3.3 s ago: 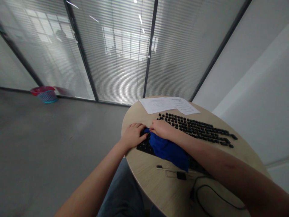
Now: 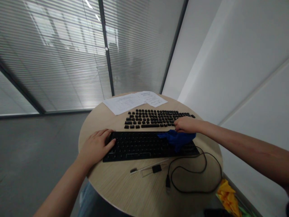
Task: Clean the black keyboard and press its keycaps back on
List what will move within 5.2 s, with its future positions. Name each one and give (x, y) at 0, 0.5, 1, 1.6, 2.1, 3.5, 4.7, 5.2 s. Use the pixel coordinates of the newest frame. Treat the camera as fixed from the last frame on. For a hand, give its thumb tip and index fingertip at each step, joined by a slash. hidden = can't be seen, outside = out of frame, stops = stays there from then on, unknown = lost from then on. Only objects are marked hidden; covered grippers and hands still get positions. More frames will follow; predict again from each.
blue cleaning cloth: (178, 139) (185, 138) (191, 138) (187, 139) (201, 137) (195, 137) (188, 140) (185, 138)
right hand: (178, 132)/(178, 134) (186, 132)/(184, 133) (188, 132)/(187, 132) (178, 133)/(177, 132) (194, 126)/(194, 126) (187, 126)/(185, 124) (180, 130)/(178, 130) (183, 132)/(181, 131)

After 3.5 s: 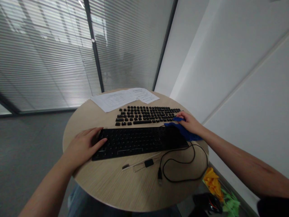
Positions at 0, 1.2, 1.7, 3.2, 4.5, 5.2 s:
blue cleaning cloth: (185, 131) (179, 134) (175, 133) (172, 132) (147, 137) (125, 140)
left hand: (106, 139)/(104, 129) (106, 139)/(104, 130) (106, 139)/(104, 130) (107, 140)/(105, 130) (110, 143)/(100, 124) (109, 144)/(97, 122)
right hand: (177, 121)/(176, 119) (171, 125)/(169, 126) (174, 127)/(172, 127) (168, 131)/(167, 132) (131, 135)/(129, 136) (104, 133)/(107, 139)

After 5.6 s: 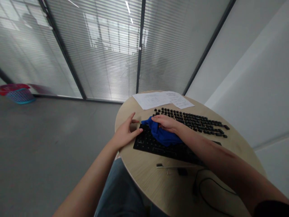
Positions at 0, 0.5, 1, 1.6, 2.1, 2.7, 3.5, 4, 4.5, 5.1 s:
blue cleaning cloth: (163, 133) (161, 135) (162, 135) (161, 139) (161, 139) (164, 138) (170, 131) (172, 131) (176, 130) (198, 151)
left hand: (142, 129)/(135, 113) (130, 130)/(135, 125) (139, 134)/(140, 123) (142, 139)/(141, 121) (143, 139)/(142, 120) (153, 140)/(153, 121) (152, 136)/(151, 120) stops
right hand: (149, 119)/(151, 123) (149, 121)/(150, 125) (141, 133)/(142, 135) (148, 133)/(151, 138) (152, 134)/(155, 138) (155, 134)/(157, 136) (163, 136)/(163, 136) (160, 136)/(161, 135) (177, 130)/(176, 132) (198, 146)/(199, 148)

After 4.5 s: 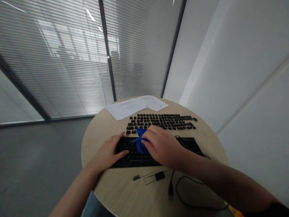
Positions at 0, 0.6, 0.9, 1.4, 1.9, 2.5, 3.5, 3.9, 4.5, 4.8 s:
blue cleaning cloth: (144, 140) (172, 153) (172, 145) (166, 143) (169, 152) (176, 155) (198, 156) (196, 154) (201, 157) (195, 146)
left hand: (127, 150)/(125, 132) (128, 151)/(126, 134) (129, 151)/(127, 134) (129, 152)/(128, 134) (130, 152)/(128, 134) (130, 152)/(127, 134) (130, 150)/(126, 132) (128, 149)/(126, 131) (128, 149)/(125, 132) (120, 154)/(117, 134)
right hand: (145, 140)/(146, 142) (171, 148)/(172, 150) (160, 129)/(161, 133) (142, 148)/(141, 147) (142, 147)/(141, 149) (155, 146)/(156, 149) (181, 145)/(180, 147) (184, 143)/(184, 146) (186, 142)/(185, 147) (180, 151)/(177, 151)

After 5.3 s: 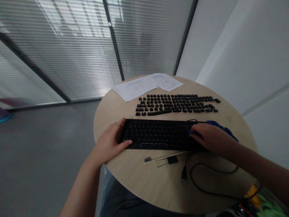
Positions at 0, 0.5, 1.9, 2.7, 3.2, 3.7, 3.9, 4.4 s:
blue cleaning cloth: (214, 131) (212, 133) (210, 136) (212, 142) (214, 130) (213, 130) (213, 130) (209, 131)
right hand: (193, 133)/(194, 135) (192, 129)/(192, 130) (196, 135)/(190, 132) (189, 131)/(185, 130) (188, 134)/(187, 136) (184, 134)/(184, 137) (180, 133)/(179, 137) (173, 133)/(173, 137)

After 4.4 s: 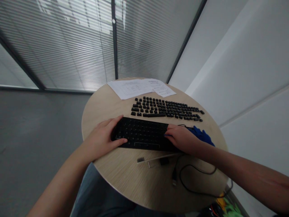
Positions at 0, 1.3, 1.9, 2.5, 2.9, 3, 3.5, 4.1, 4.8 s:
blue cleaning cloth: (199, 136) (161, 154) (162, 153) (167, 154) (171, 155) (171, 155) (173, 154) (169, 157) (168, 156)
left hand: (127, 139)/(124, 116) (124, 148)/(125, 120) (125, 148)/(124, 116) (125, 148)/(124, 118) (125, 148)/(125, 119) (126, 148)/(125, 119) (125, 147)/(125, 119) (126, 150)/(127, 119) (127, 150)/(127, 120)
right hand: (166, 136)/(166, 139) (119, 132)/(118, 134) (123, 138)/(124, 140) (134, 139)/(134, 141) (144, 139)/(144, 140) (147, 140)/(146, 141) (156, 140)/(154, 143) (129, 138)/(129, 140) (136, 138)/(135, 140)

